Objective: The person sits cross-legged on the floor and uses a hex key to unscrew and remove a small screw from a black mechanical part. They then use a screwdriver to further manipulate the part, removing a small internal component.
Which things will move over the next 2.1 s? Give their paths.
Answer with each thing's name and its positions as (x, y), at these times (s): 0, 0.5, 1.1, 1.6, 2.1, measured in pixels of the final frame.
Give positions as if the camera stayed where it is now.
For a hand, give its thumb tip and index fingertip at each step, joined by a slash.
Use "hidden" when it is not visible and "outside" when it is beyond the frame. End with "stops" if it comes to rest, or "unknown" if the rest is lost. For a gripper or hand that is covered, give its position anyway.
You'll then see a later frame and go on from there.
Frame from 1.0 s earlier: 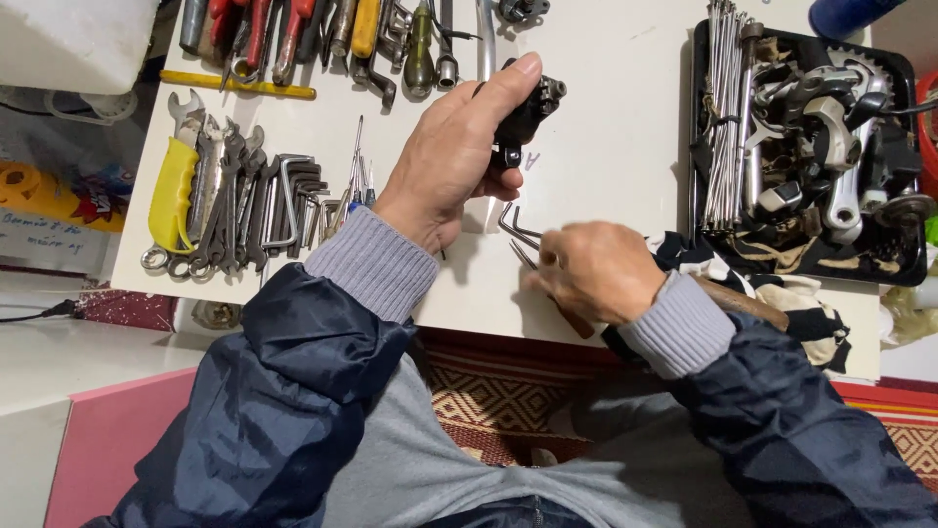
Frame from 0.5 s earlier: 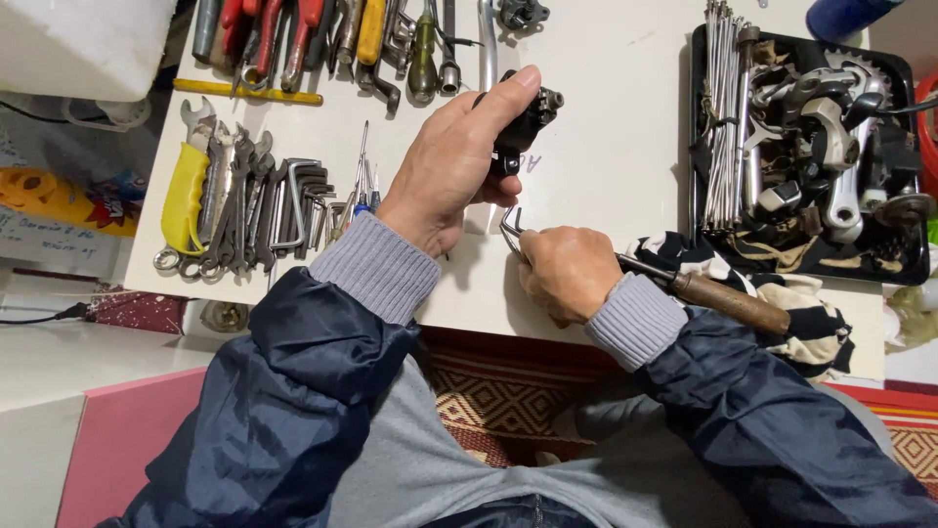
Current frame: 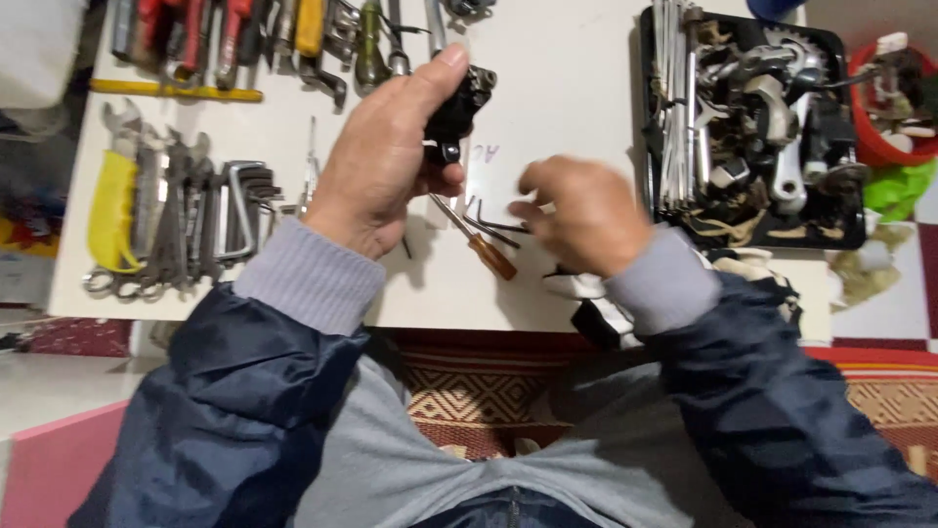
black mechanical part: (457, 110) (496, 120) (495, 111) (497, 113) (532, 128)
large wooden-handled screwdriver: (638, 261) (649, 264) (659, 228) (563, 211) (582, 213)
left hand: (451, 56)/(466, 103) (494, 67)/(497, 118) (493, 58)/(499, 108) (496, 61)/(509, 106) (535, 84)/(537, 124)
right hand: (519, 208)/(526, 186) (663, 288)/(667, 259) (654, 267)/(665, 239) (538, 243)/(558, 241) (668, 247)/(682, 230)

